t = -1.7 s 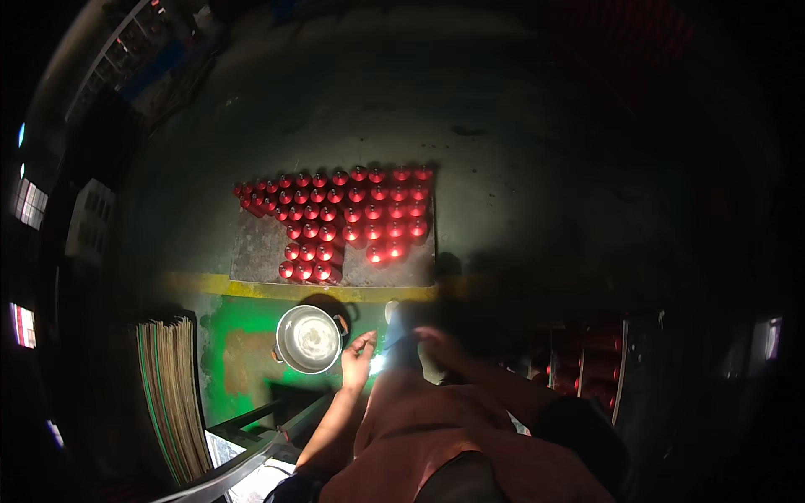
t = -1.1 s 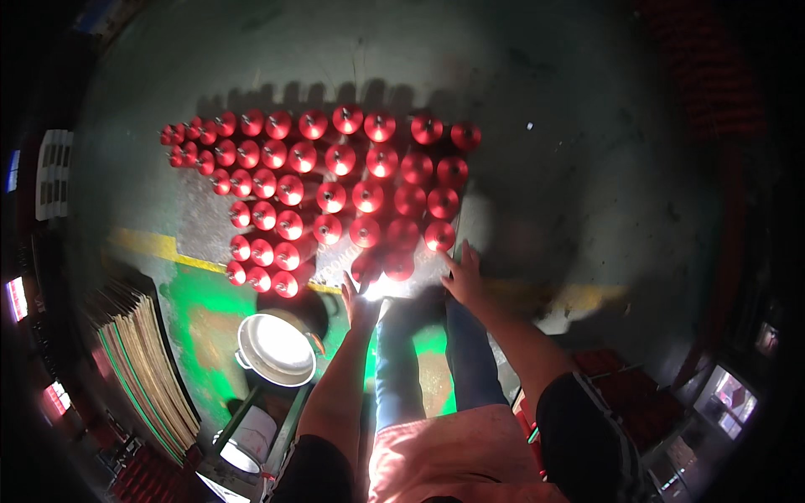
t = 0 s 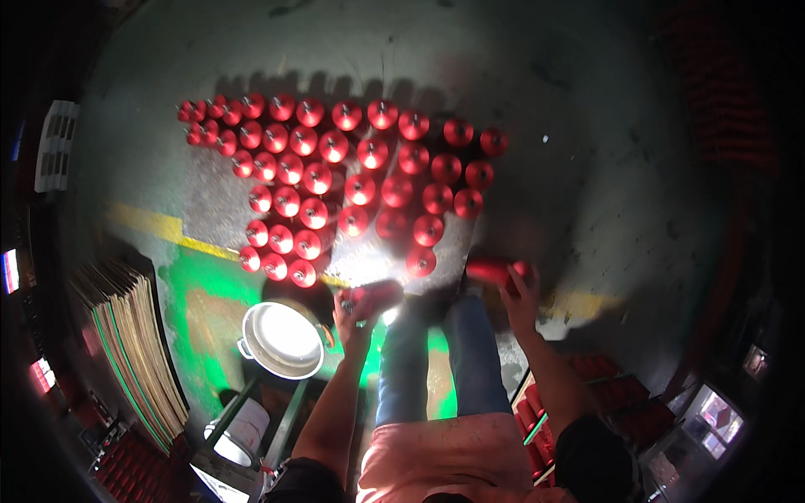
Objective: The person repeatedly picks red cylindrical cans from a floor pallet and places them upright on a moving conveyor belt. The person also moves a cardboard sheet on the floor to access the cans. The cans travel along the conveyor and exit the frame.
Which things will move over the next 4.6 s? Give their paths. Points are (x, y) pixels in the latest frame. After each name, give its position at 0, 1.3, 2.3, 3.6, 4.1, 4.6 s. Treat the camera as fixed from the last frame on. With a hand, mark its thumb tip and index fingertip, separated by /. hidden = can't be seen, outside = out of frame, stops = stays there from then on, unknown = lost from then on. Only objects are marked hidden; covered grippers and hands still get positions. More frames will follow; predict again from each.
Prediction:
red cylindrical can: (374, 299) (190, 466) outside outside outside outside
red cylindrical can: (498, 272) (189, 500) outside outside outside outside
left hand: (378, 318)/(366, 295) (197, 452)/(203, 434) (223, 488)/(213, 472) outside outside outside
right hand: (501, 289)/(510, 267) (227, 464)/(204, 469) outside outside outside outside

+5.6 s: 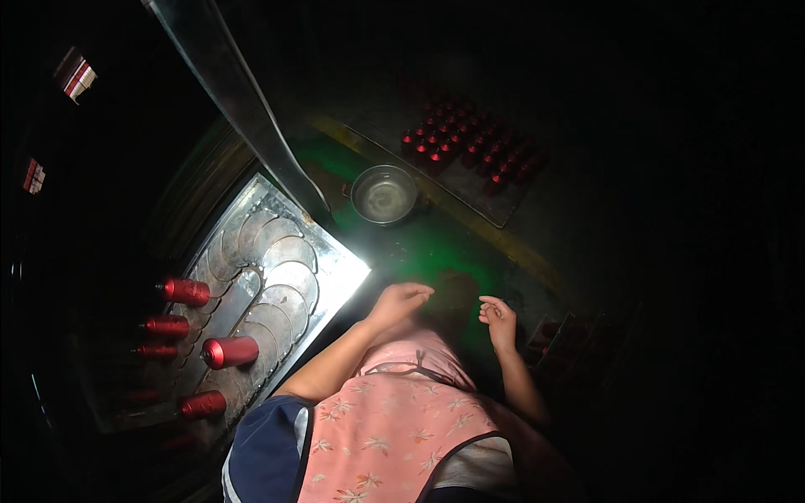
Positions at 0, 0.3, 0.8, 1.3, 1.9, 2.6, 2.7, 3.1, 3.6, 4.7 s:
red cylindrical can: (496, 184) (496, 184) (496, 184) (499, 182) (474, 176) (363, 141) (358, 130) (358, 127) (375, 273) (149, 352)
red cylindrical can: hidden hidden (534, 155) (528, 165) (530, 168) (433, 91) (428, 88) (454, 98) (516, 202) (175, 298)
left hand: (423, 297)/(428, 292) (434, 230)/(439, 229) (490, 186)/(496, 179) (501, 196)/(505, 182) (463, 184)/(460, 171) (361, 148)/(371, 140) (357, 140)/(368, 132) (356, 139)/(378, 127) (323, 294)/(327, 284) (167, 346)/(156, 338)
right hand: (485, 306)/(479, 299) (514, 284)/(511, 276) (529, 203)/(533, 198) (519, 178)/(524, 167) (544, 180)/(545, 175) (434, 104)/(419, 106) (426, 102)/(410, 103) (446, 103)/(427, 105) (468, 190)/(453, 200) (185, 292)/(172, 281)

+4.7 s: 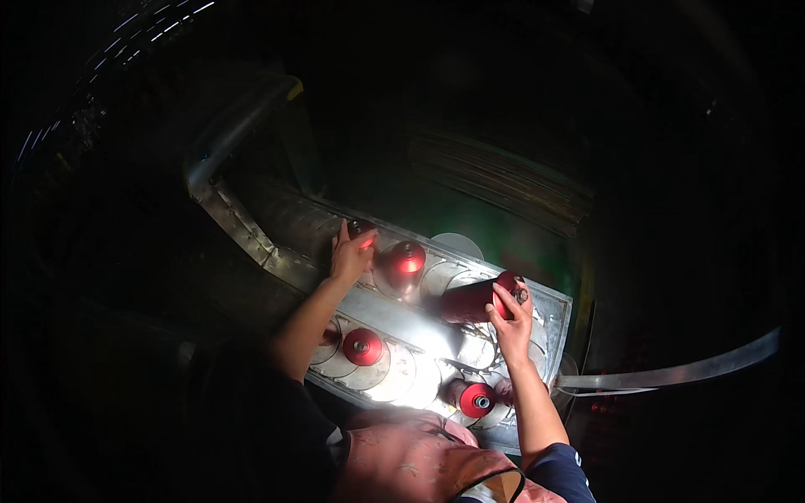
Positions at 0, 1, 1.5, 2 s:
red cylindrical can: (361, 240) (362, 271) (362, 271) hidden
red cylindrical can: (481, 301) (448, 292) (448, 292) hidden
left hand: (370, 255)/(373, 233) (457, 391)/(462, 369) (588, 470)/(587, 469) (611, 436)/(613, 432)
right hand: (490, 309)/(497, 288) (564, 447)/(568, 436) (594, 494)/(596, 487) outside

